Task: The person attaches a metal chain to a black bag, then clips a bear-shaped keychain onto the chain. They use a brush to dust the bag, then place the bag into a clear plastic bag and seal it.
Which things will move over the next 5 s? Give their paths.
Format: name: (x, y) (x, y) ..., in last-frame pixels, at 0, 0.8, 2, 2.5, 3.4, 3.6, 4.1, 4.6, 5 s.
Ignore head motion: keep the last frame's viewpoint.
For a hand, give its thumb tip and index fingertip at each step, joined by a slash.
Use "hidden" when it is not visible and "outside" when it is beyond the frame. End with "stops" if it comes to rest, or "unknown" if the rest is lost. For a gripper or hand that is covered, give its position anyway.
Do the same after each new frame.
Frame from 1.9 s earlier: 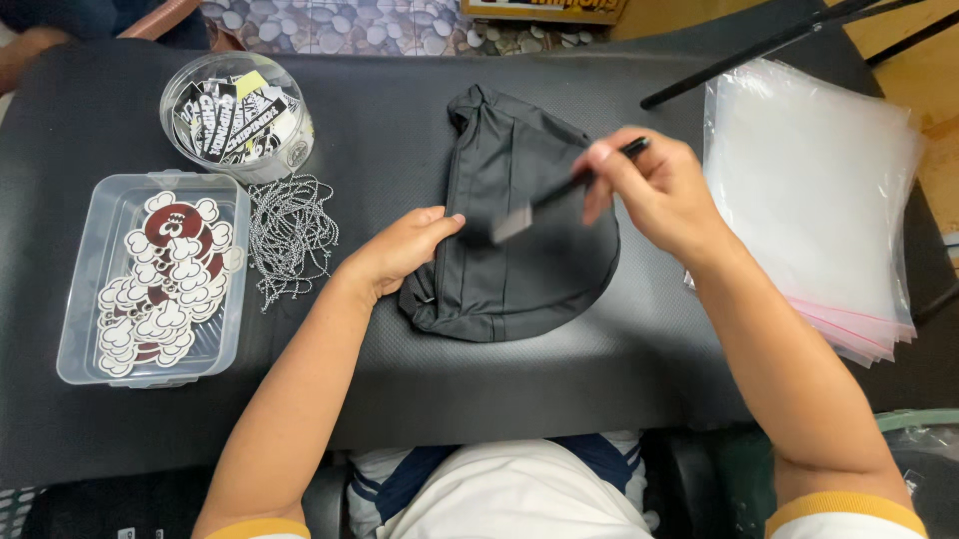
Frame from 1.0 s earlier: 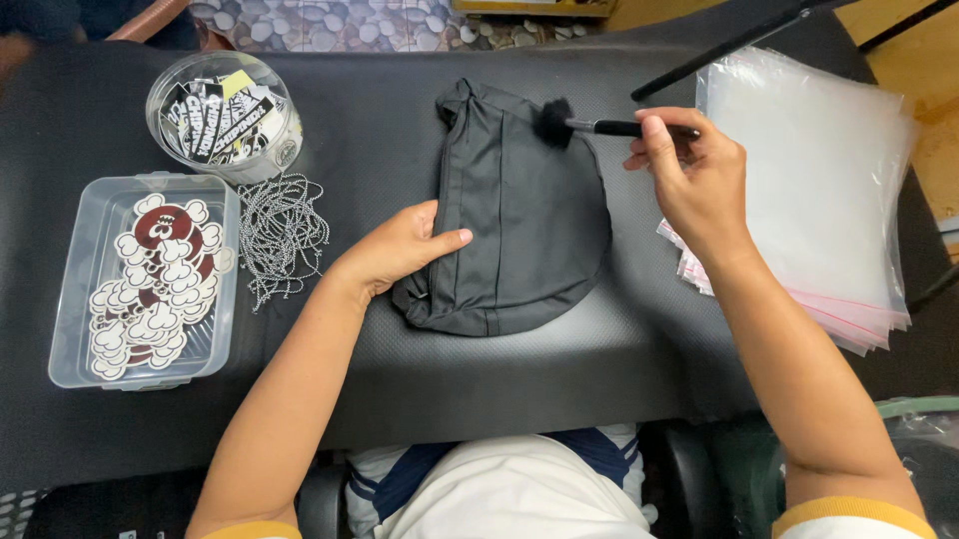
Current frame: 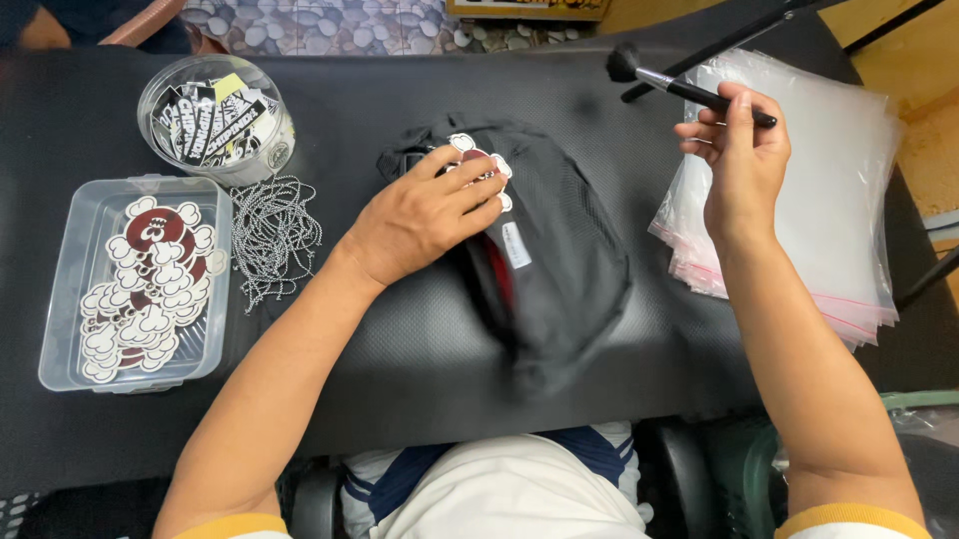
black zip pouch with bear tag: (539, 247) (523, 249) (524, 248) (523, 247) (522, 248) (524, 248) (532, 262) stops
black makeup brush: (691, 91) (554, 94) (524, 180) (580, 221) (588, 193) (576, 213) (637, 166) (644, 176) (644, 176)
left hand: (485, 192)/(492, 205) (427, 217)/(460, 209) (433, 215)/(449, 207) (431, 217)/(435, 220) (430, 221)/(428, 223) (431, 222)/(429, 222) (437, 237)/(436, 239) (422, 182)/(423, 162) (419, 171)/(415, 152)
right hand: (746, 97)/(726, 94) (564, 98)/(560, 94) (536, 173)/(533, 169) (599, 193)/(592, 207) (602, 158)/(602, 180) (592, 176)/(590, 201) (652, 213)/(645, 188) (578, 177)/(585, 170) (578, 178)/(584, 178)

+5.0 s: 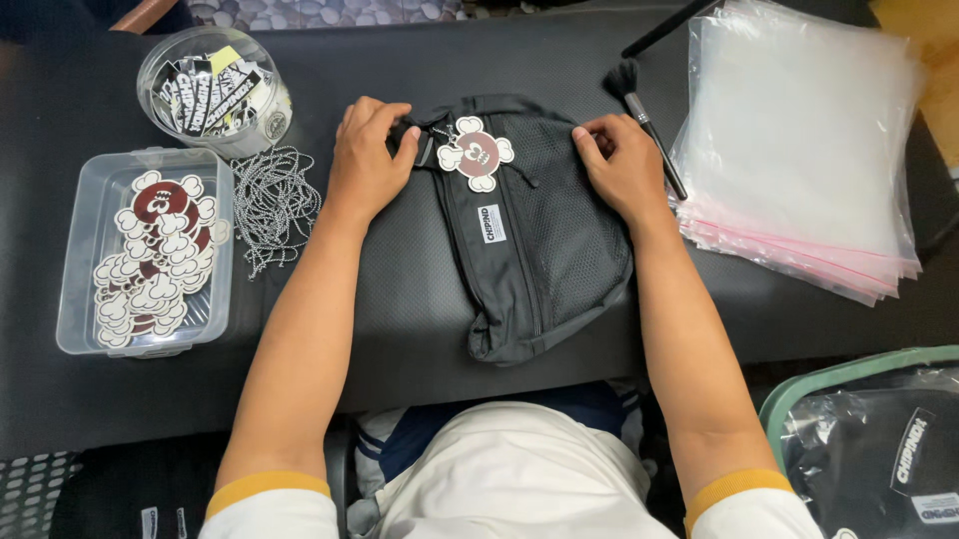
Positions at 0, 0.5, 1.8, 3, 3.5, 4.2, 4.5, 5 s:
black zip pouch with bear tag: (533, 225) (531, 223) (509, 229) (492, 182) (496, 183) (495, 184) (495, 207) (512, 234)
left hand: (413, 132)/(407, 113) (422, 173)/(410, 127) (393, 143)/(386, 147) (375, 185)/(356, 201) (368, 182)/(353, 204) (371, 174)/(357, 184) (359, 164)/(342, 149) (311, 131)/(310, 125)
right hand: (575, 133)/(582, 134) (580, 134)/(583, 136) (586, 184)/(582, 174) (588, 142)/(590, 119) (600, 149)/(589, 119) (596, 138)/(592, 116) (592, 140)/(611, 164) (588, 230)/(605, 210)

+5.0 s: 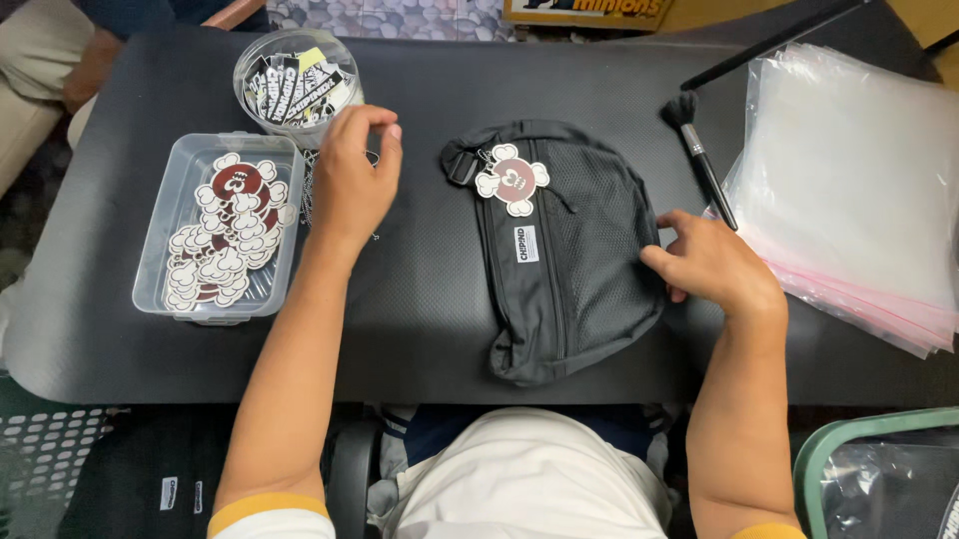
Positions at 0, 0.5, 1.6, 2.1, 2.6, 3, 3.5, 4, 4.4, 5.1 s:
black zip pouch with bear tag: (563, 244) (559, 243) (566, 247) (556, 248) (551, 259) (546, 259) (547, 259) (560, 262) stops
black and white logo sticker: hidden (325, 75) (584, 201) (582, 222) stops
clear plastic zip bag: hidden hidden hidden hidden (858, 175) (858, 174) (858, 162) (862, 190) (655, 191) (559, 91)
left hand: (392, 126)/(391, 120) (339, 87)/(319, 65) (582, 223)/(586, 222) (497, 170)/(486, 133) (501, 164)/(490, 144) (503, 152)/(490, 136) (508, 154)/(499, 140) (692, 166)/(682, 188) (636, 124)/(641, 127) (519, 83)/(505, 63)
right hand: (641, 248)/(657, 231) (654, 201)/(659, 220) (650, 205)/(659, 218) (646, 221)/(655, 220) (761, 240)/(792, 236) (757, 242)/(779, 243) (868, 203)/(859, 212) (744, 228)/(742, 226) (653, 275)/(686, 224) (590, 151)/(592, 145)

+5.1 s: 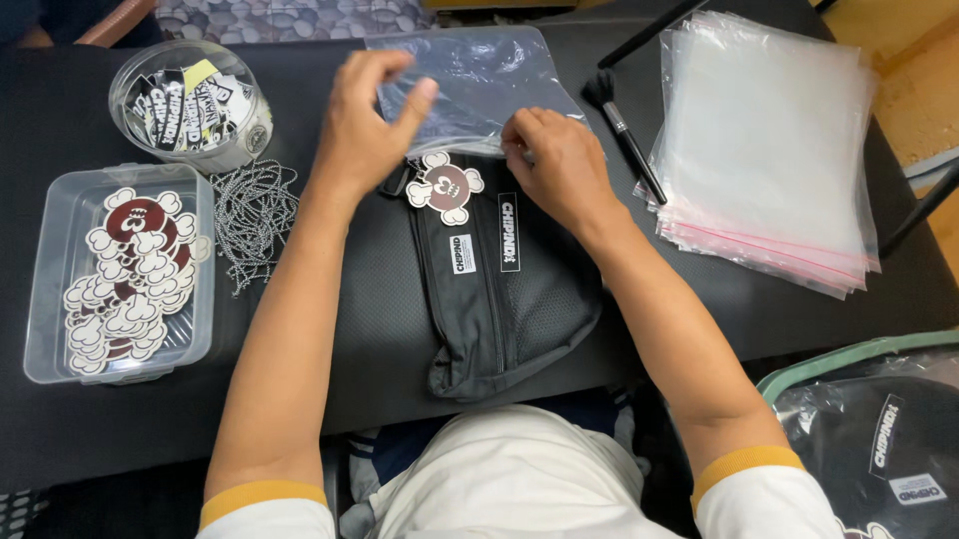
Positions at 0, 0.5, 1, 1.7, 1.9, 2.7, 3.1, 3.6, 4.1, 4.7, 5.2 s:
black zip pouch with bear tag: (502, 266) (502, 266) (502, 266) (502, 266) (504, 255) (508, 235) (495, 224) (494, 225) (495, 225) (490, 226) (480, 201)
clear plastic zip bag: (472, 90) (458, 82) (461, 79) (454, 76) (456, 76) (453, 71) (454, 70) (460, 70) (468, 75) (459, 81) (454, 77)
left hand: (428, 87)/(412, 66) (415, 102)/(421, 104) (393, 114)/(389, 111) (381, 110)/(369, 104) (383, 111)/(371, 107) (383, 114)/(372, 111) (391, 117)/(383, 111) (389, 124)/(386, 113) (393, 137)/(393, 120) stops
right hand: (514, 147)/(514, 141) (531, 113)/(527, 113) (540, 109)/(550, 102) (517, 130)/(537, 131) (509, 151)/(510, 131) (541, 119)/(542, 119) (538, 121)/(555, 93) (535, 127)/(551, 119) (535, 125)/(561, 128) (547, 248)/(593, 201) (528, 303)/(529, 213)

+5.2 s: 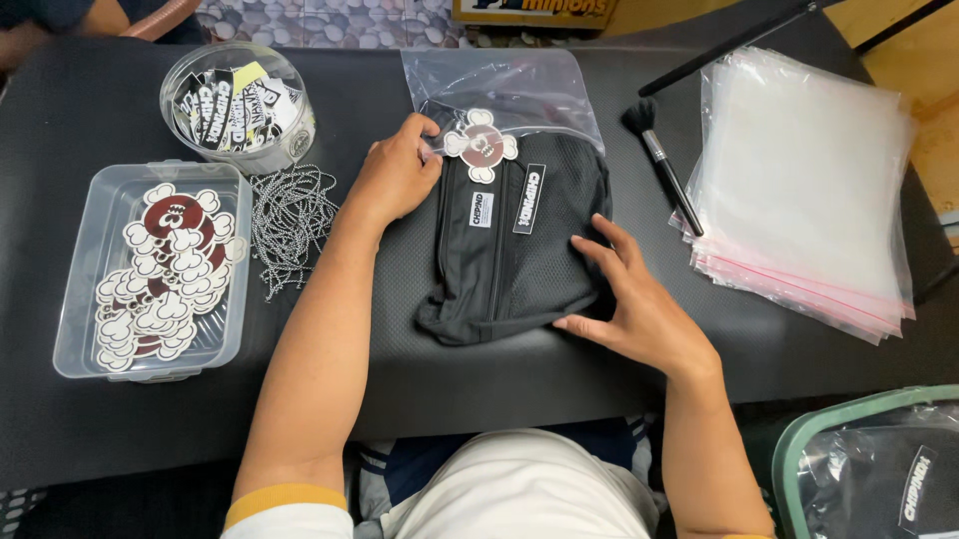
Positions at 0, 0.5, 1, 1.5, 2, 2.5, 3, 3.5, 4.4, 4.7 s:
black zip pouch with bear tag: (517, 222) (511, 209) (506, 225) (507, 252) (509, 261) (523, 259) (519, 186) (518, 168) (531, 206) (534, 199)
clear plastic zip bag: (502, 97) (495, 97) (519, 109) (534, 125) (526, 138) (524, 136) (519, 127) (515, 119) (529, 151) (528, 149)
left hand: (433, 158)/(435, 134) (440, 160)/(438, 136) (444, 176)/(438, 140) (455, 213)/(436, 167) (445, 228)/(427, 181) (450, 231)/(438, 190) (447, 224)/(443, 189) (446, 230)/(445, 186) (441, 259)/(442, 211) (450, 257)/(439, 221)
right hand: (565, 330)/(573, 239) (607, 180)/(621, 139) (596, 183)/(612, 151) (602, 229)/(624, 191) (596, 232)/(620, 193) (513, 392)/(503, 354) (546, 290)/(534, 272) (550, 270)/(546, 244) (535, 335)/(557, 284) (552, 296)/(558, 289)

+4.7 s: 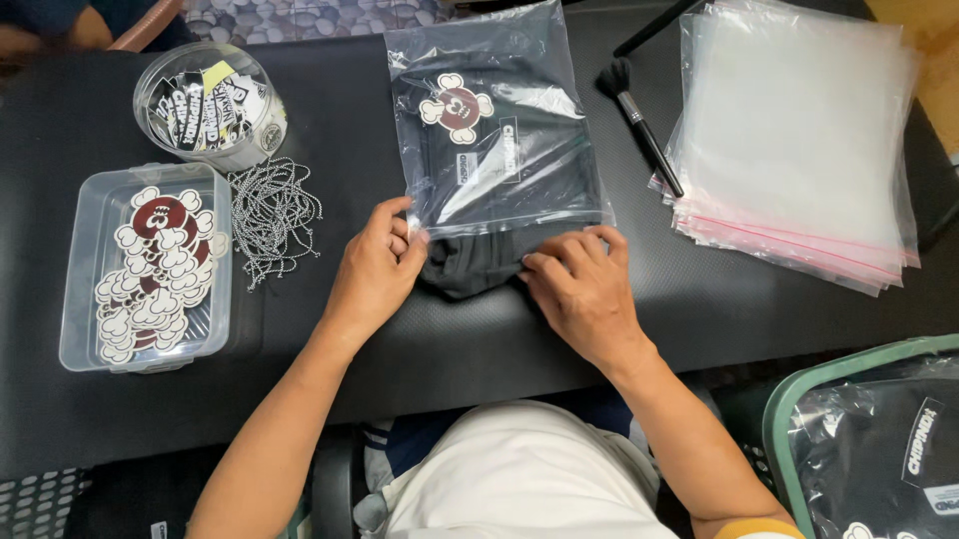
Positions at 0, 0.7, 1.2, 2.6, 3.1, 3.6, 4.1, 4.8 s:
black zip pouch with bear tag: (494, 172) (488, 141) (483, 127) (497, 128) stops
left hand: (422, 237)/(410, 203) (419, 238)/(415, 201) (419, 254)/(417, 208) (440, 263)/(415, 217) (410, 249)/(402, 218) (529, 264)/(541, 232) (544, 244)/(537, 252) (542, 246)/(541, 251)
right hand: (523, 270)/(527, 262) (524, 233)/(536, 174) (528, 207)/(532, 216) (612, 225)/(614, 193) (611, 233)/(614, 212) (608, 234)/(611, 221) (620, 237)/(619, 230) (616, 265)/(603, 243)

